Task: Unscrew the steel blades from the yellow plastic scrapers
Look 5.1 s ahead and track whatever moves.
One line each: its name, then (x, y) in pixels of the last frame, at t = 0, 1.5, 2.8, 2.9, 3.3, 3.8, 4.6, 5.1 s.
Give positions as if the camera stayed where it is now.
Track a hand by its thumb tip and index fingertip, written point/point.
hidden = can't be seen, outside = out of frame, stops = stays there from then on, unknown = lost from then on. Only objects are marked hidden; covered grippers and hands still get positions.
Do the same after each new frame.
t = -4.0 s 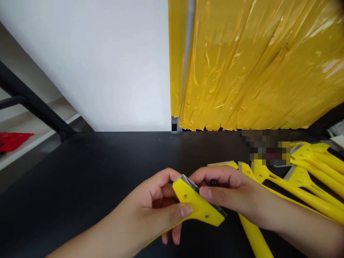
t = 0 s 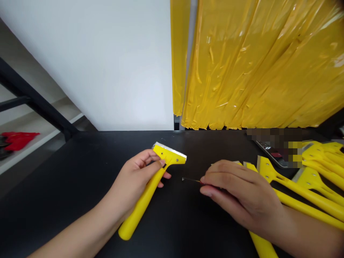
yellow plastic scraper: (150, 188) (162, 214) (152, 203) stops
red-handled screwdriver: (207, 183) (213, 174) (205, 176) (204, 179) (202, 173) (201, 172) stops
yellow clamp plate with steel blade: (170, 154) (194, 187) (172, 160) (172, 160) (171, 159) stops
small steel screw: (183, 179) (181, 178) (169, 163) (169, 163) (168, 161) stops
left hand: (168, 159)/(165, 161) (185, 190)/(188, 189) (174, 169)/(165, 173) (175, 170)/(164, 173) (173, 168)/(163, 171) (172, 167)/(163, 170) stops
right hand: (205, 189)/(202, 185) (219, 176)/(216, 177) (207, 181)/(206, 180) (206, 181)/(207, 182) (205, 180)/(206, 182) (204, 177)/(204, 177) (202, 177)/(203, 180) (201, 178)/(204, 182)

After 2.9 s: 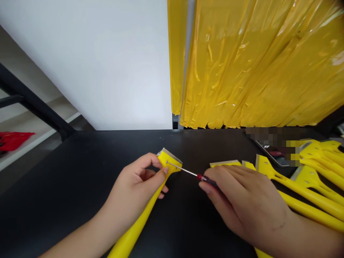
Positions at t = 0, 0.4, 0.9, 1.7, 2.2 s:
red-handled screwdriver: (203, 178) (201, 173) (199, 172) stops

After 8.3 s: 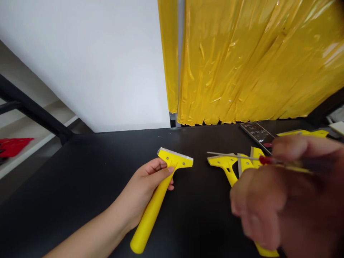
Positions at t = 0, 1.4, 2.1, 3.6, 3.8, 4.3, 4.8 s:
yellow plastic scraper: (159, 195) (162, 185) (166, 186) (172, 180) stops
red-handled screwdriver: hidden (210, 159) (211, 151) (210, 140) stops
yellow clamp plate with steel blade: (176, 158) (175, 157) (179, 151) (186, 150) stops
small steel screw: (167, 158) (168, 157) (174, 153) (179, 151) stops
left hand: (175, 167)/(173, 171) (176, 166)/(178, 179) (180, 164)/(181, 171) (183, 159)/(185, 169) (182, 158)/(184, 168) (182, 159)/(183, 170) (182, 159)/(183, 171)

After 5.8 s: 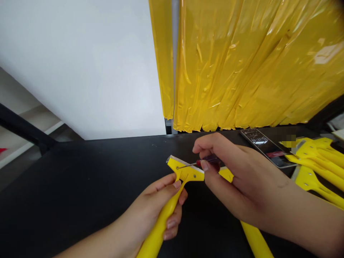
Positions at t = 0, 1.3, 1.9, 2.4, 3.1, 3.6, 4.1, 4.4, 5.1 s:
yellow plastic scraper: (168, 208) (174, 218) (173, 217) (172, 214) (172, 214) (172, 213) (170, 214) (171, 212) (167, 181)
red-handled screwdriver: (201, 163) (208, 163) (210, 160) (207, 159) (206, 158) (206, 164) (205, 161) (205, 157) hidden
yellow clamp plate with steel blade: (186, 168) (193, 173) (194, 173) (191, 169) (192, 171) (191, 170) (191, 171) (191, 170) (185, 169)
small steel screw: (177, 168) (184, 171) (185, 170) (182, 167) (183, 168) (182, 167) (182, 168) (182, 167) hidden
left hand: (182, 180)/(181, 192) (192, 190)/(192, 196) (193, 188)/(189, 195) (188, 186)/(188, 190) (189, 186)/(189, 191) (188, 186)/(189, 190) (188, 186)/(190, 186) (187, 186)/(188, 189) (172, 187)/(175, 168)
right hand: (209, 167)/(197, 157) (209, 159)/(195, 155) (209, 162)/(198, 153) (208, 160)/(198, 152) (210, 160)/(198, 151) (209, 163)/(199, 158) (209, 165)/(200, 159) (207, 161)/(197, 151) (184, 180)/(197, 183)

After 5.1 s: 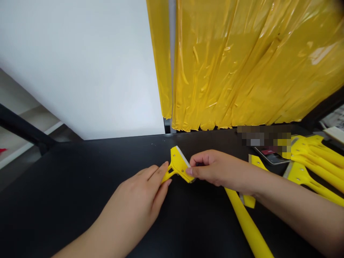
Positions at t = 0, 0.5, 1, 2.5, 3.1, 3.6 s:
yellow plastic scraper: (166, 176) (166, 173) (163, 172) (120, 173) (77, 208) (77, 208)
yellow plastic scraper: (240, 211) (240, 211) (240, 211) (240, 211) (239, 221) (211, 248)
yellow clamp plate with steel blade: (182, 164) (185, 150) (225, 143) (230, 145) stops
left hand: (170, 183)/(174, 165) (167, 179)/(174, 159) (163, 179)/(181, 167) (128, 171)/(131, 152) outside/(193, 231) outside/(204, 219)
right hand: (182, 175)/(195, 179) (190, 153)/(201, 163) (225, 145)/(236, 147) (230, 176)/(210, 167) (212, 200)/(201, 182) (194, 208)/(200, 192)

